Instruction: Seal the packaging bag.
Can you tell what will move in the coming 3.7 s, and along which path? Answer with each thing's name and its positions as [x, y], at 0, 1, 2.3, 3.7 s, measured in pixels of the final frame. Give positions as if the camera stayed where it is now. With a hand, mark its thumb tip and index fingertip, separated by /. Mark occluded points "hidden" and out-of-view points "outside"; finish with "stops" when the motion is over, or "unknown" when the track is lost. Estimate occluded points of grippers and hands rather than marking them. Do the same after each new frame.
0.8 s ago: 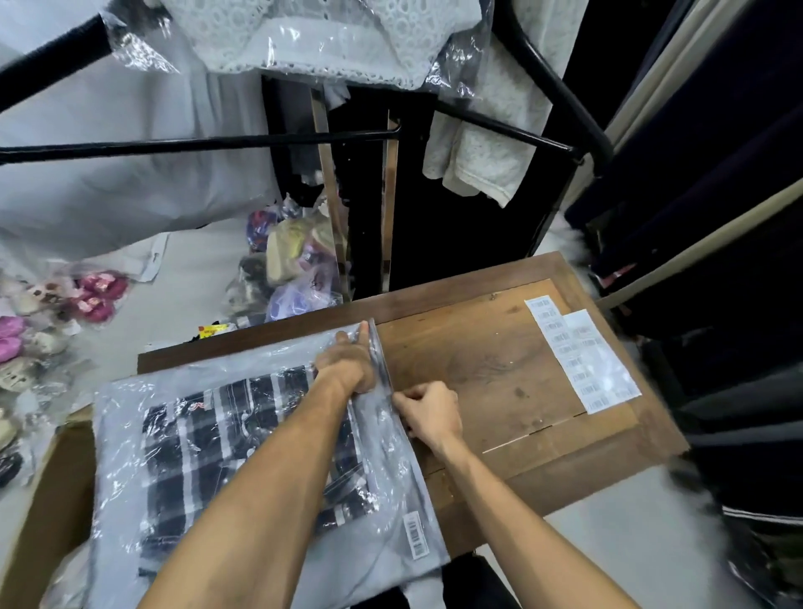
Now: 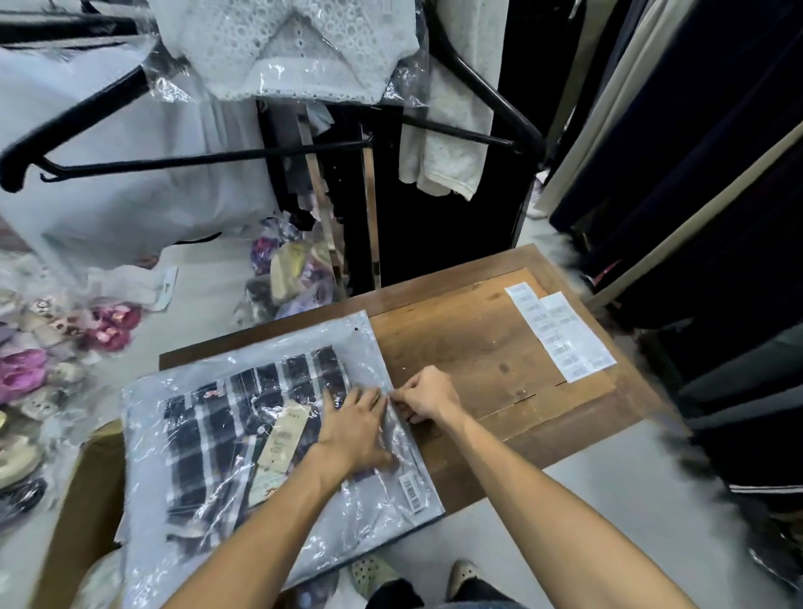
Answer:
clear plastic bag with plaid garment: [272, 455] [274, 467] [284, 437] [398, 395]
left hand: [404, 461]/[384, 385] [405, 481]/[384, 390] [344, 361]/[350, 348] [372, 407]/[344, 361]
right hand: [394, 396]/[399, 407] [432, 483]/[437, 486] [309, 445]/[347, 421] [407, 382]/[408, 343]

